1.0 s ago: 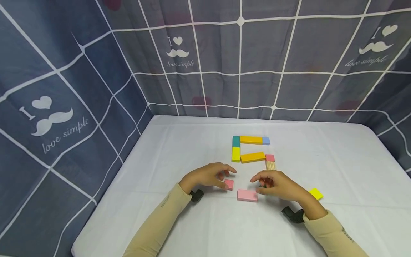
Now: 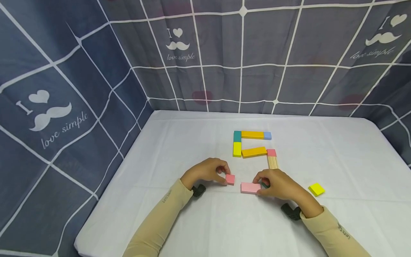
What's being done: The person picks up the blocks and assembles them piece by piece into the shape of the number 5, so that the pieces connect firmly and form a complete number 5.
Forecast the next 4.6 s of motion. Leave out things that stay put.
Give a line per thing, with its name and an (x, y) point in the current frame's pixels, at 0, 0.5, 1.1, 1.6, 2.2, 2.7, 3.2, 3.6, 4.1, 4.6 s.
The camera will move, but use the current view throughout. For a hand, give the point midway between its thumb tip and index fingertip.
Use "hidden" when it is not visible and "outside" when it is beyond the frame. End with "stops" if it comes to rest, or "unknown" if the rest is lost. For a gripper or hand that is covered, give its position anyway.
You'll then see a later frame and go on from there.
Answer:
small pink square block: (230, 179) (230, 179) (230, 179) (231, 179) (235, 181) (237, 183) stops
left hand: (226, 182) (226, 182) (226, 181) (227, 182) (231, 183) (234, 185) stops
right hand: (255, 192) (256, 191) (257, 190) (268, 176) (288, 166) (297, 168) (313, 177) (320, 187) (320, 191) (316, 188)

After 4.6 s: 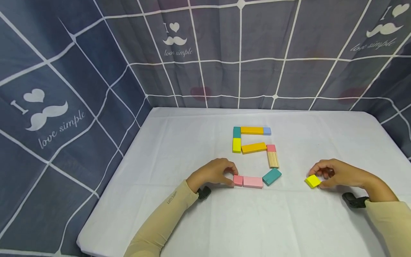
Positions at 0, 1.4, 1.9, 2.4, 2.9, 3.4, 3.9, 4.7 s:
small yellow square block: (313, 181) (271, 165) (260, 162) (250, 161) (243, 161) stops
right hand: (316, 183) (274, 167) (262, 163) (252, 162) (244, 163) (241, 166) (247, 156) (273, 162)

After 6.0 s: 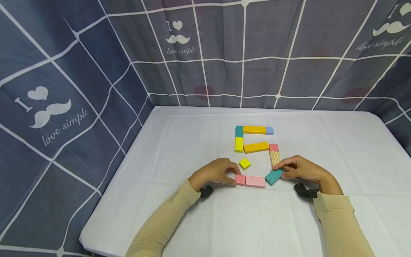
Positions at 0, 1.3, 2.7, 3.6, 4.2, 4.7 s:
small yellow square block: (245, 163) (245, 163) (245, 164) (236, 164) (234, 169) (234, 171)
left hand: (237, 183) (237, 183) (244, 163) (234, 165) (232, 169) (232, 172)

